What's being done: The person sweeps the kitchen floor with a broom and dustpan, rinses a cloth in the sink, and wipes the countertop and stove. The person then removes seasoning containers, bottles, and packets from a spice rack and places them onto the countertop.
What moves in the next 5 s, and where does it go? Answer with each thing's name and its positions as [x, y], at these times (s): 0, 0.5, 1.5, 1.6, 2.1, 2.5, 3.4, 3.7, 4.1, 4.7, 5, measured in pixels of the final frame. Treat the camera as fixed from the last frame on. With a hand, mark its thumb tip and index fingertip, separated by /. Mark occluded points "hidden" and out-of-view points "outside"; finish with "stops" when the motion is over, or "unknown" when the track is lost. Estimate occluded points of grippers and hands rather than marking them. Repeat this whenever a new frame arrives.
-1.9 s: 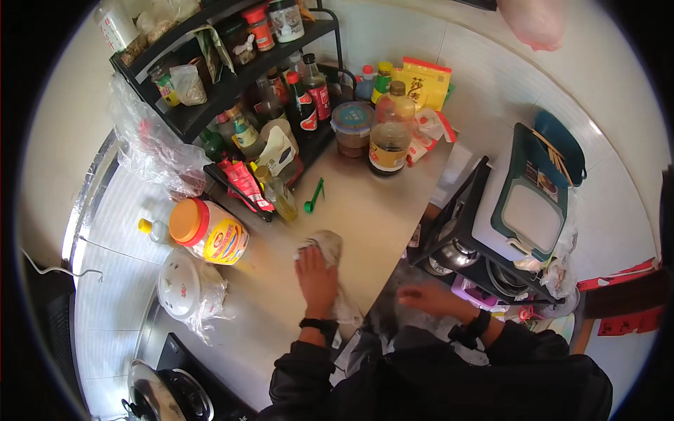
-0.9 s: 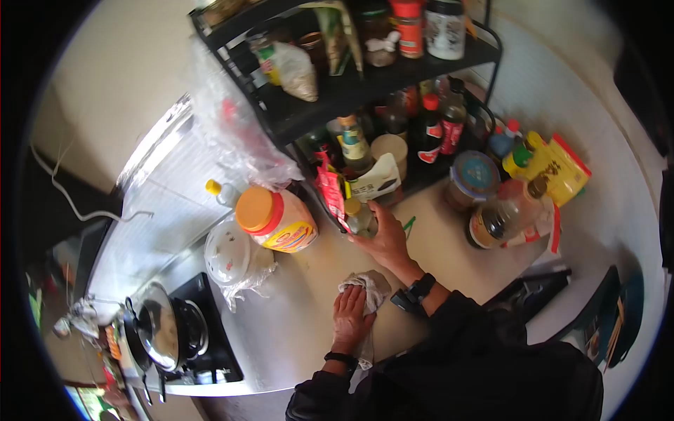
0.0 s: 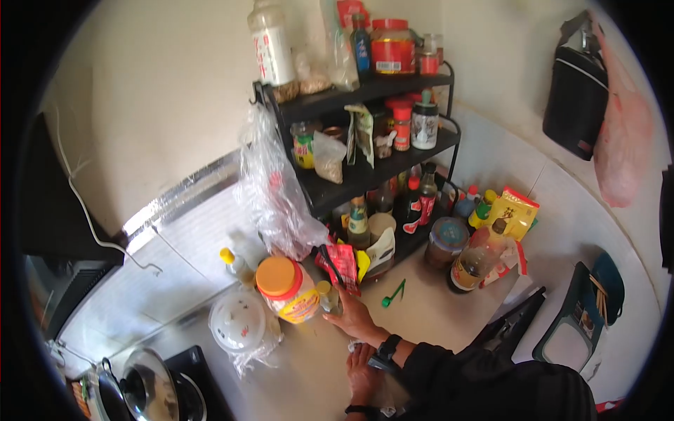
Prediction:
grey-white cleaning cloth: [360, 349] [364, 350] [367, 218] [349, 183] [353, 210] [356, 207] [364, 182] [361, 190] [367, 195] [343, 417] outside
small clear bag of spice: [329, 158] [329, 158] [329, 158] [329, 158] [324, 149] [327, 152] [414, 279] [419, 299] [418, 309] [393, 345] [366, 370]
left hand: [382, 363]/[373, 346] [380, 366]/[376, 349] [352, 196]/[334, 192] [341, 174]/[323, 170] [334, 177]/[325, 185] [344, 191]/[331, 190] [361, 174]/[350, 165] [356, 166]/[343, 164] [363, 182]/[351, 177] [340, 406]/[332, 406] [300, 416]/[286, 408]
right hand: [326, 316]/[338, 283] [340, 327]/[349, 314] [414, 242]/[401, 243] [410, 216]/[401, 211] [342, 160]/[345, 144] [346, 154]/[347, 154] [428, 271]/[430, 274] [432, 292]/[428, 292] [430, 304]/[427, 304] [406, 342]/[403, 341] [379, 367]/[371, 365]

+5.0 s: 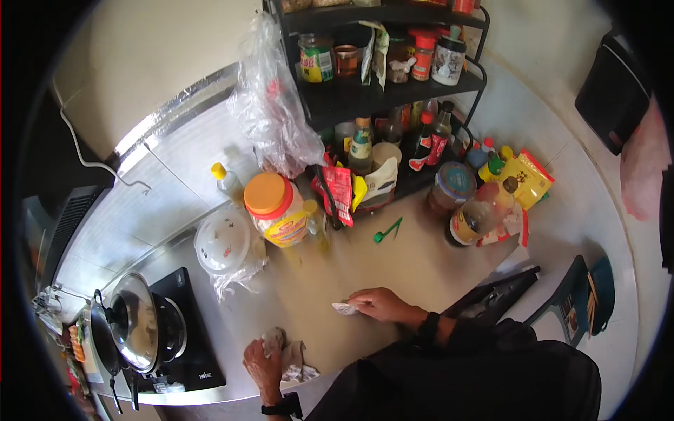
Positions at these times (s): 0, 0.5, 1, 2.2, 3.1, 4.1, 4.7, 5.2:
small clear bag of spice: [345, 308] [331, 312] [328, 312] hidden [250, 289] stops
red and yellow seasoning packets: [340, 193] [340, 193] [340, 193] [372, 228] [202, 305] [220, 291] stops
white seasoning pouch: [380, 182] [380, 182] [380, 182] [356, 198] [390, 234] [389, 223] [267, 336] [224, 315]
left hand: [273, 349]/[260, 339] [317, 321]/[310, 308] [317, 316]/[315, 307] [310, 315]/[298, 300] [210, 311]/[206, 306] [231, 335]/[211, 325] [258, 348]/[256, 338] [212, 321]/[213, 315]
right hand: [358, 307]/[352, 303] [343, 306]/[338, 293] [364, 239]/[366, 220] [392, 236]/[393, 237] [413, 257]/[419, 224] [420, 236]/[415, 230] [313, 334]/[305, 319] [384, 286]/[386, 274]

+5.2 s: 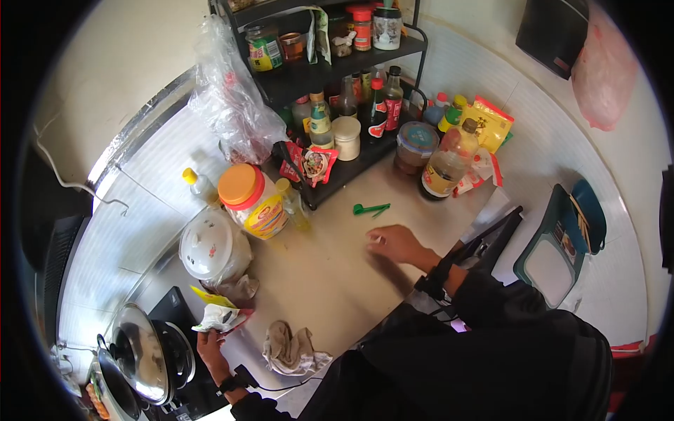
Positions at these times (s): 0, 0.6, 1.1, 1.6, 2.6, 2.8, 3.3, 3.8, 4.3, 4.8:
green plastic clip spoon: [371, 209] [368, 210] [346, 233] [335, 261] stops
large clear plastic bag with red contents: [234, 103] [234, 103] [234, 103] [234, 103] [234, 103] [234, 103] [241, 98] [178, 82] [175, 251] [245, 274]
left hand: [213, 330]/[213, 323] [234, 349]/[222, 345] [294, 339]/[281, 333] [264, 335]/[250, 328] [142, 88]/[140, 80] [166, 143]/[152, 130] [232, 55]/[221, 66] [131, 45]/[137, 50] [112, 218]/[119, 213] [219, 260]/[215, 275]
right hand: [371, 248]/[371, 237] [381, 216]/[381, 208] [360, 237]/[362, 235] [351, 262]/[350, 253] [396, 276]/[380, 277] [381, 275]/[368, 275] [389, 268]/[378, 268] [386, 265]/[378, 267] [367, 300]/[360, 299] [359, 280]/[346, 258]

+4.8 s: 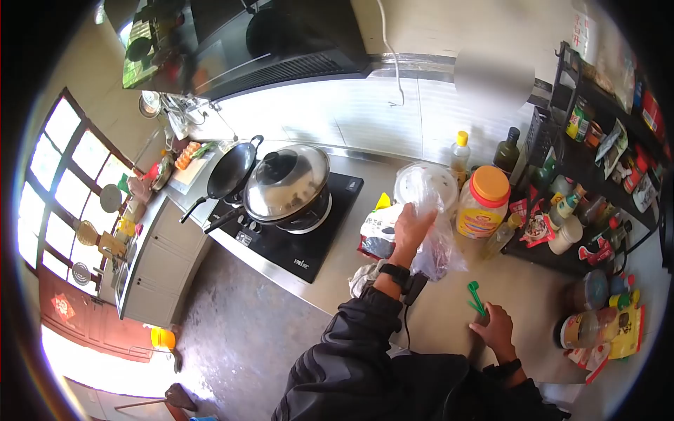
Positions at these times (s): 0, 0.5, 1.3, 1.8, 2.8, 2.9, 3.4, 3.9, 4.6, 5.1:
green plastic clip spoon: [477, 299] [463, 300] [477, 306] [467, 294] [436, 286] stops
clear plastic bottle with white label: [584, 32] [584, 32] [584, 32] [584, 32] [584, 32] [584, 32] [584, 32] [585, 27] [484, 232] [470, 243]
left hand: [434, 210]/[416, 213] [410, 198]/[396, 202] [407, 180]/[389, 159] [469, 313]/[470, 305] [305, 281]/[299, 275] [311, 242]/[305, 233] [584, 24]/outside [604, 47]/[576, 20] [491, 265]/[483, 236] [477, 260]/[467, 241]
right hand: [474, 325]/[487, 305] [459, 323]/[465, 316] [500, 338]/[504, 333] [482, 347]/[485, 341] [476, 354]/[476, 345] [477, 352]/[476, 343] [510, 337]/[506, 326] [532, 331]/[527, 321] [492, 339]/[490, 331] [491, 347]/[490, 338]

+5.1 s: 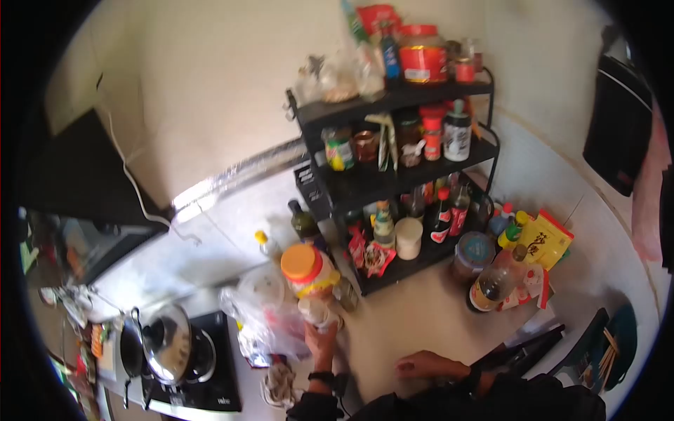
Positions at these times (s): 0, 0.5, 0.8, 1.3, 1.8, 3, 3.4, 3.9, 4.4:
green and blue sugar bag: [363, 55] [363, 55] [363, 55] hidden hidden [351, 44] [315, 12] [333, 254] [337, 339]
small clear bag of beige grains: [337, 81] [337, 81] [337, 81] hidden hidden [339, 92] [335, 83] [355, 252] [364, 334]
left hand: [335, 323]/[316, 314] [223, 210]/[214, 182] [287, 104]/[281, 88] outside unknown
right hand: [398, 377]/[396, 368] [395, 352]/[390, 341] [412, 355]/[403, 349] [392, 368]/[387, 364] [366, 399]/[361, 393] [413, 353]/[404, 344] [401, 362]/[394, 355] [413, 353]/[410, 352] [404, 357]/[401, 354]

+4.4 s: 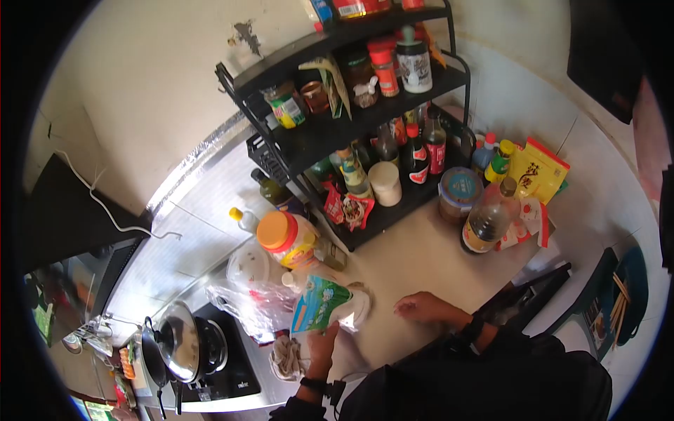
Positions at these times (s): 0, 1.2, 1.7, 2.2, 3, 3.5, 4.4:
green and blue sugar bag: [329, 303] [372, 295] [369, 294] [381, 290] [374, 301] [371, 311] [349, 326]
small clear bag of beige grains: [358, 292] [365, 286] [360, 287] [364, 284] [359, 289] [358, 291] [338, 303]
slim dark bottle with blue label: [319, 11] [306, 8] [307, 14] [300, 13] [276, 26] [243, 20] [253, 375]
red-topped sugar pouch: outside outside outside outside outside outside [221, 350]
left hand: [336, 324]/[330, 321] outside outside outside outside/[265, 9] outside [239, 374]/[220, 366]
right hand: [399, 313]/[396, 309] [386, 310]/[375, 302] [382, 316]/[368, 299] [389, 318]/[371, 294] [382, 323]/[366, 295] [379, 325]/[363, 292] [362, 315]/[355, 295]

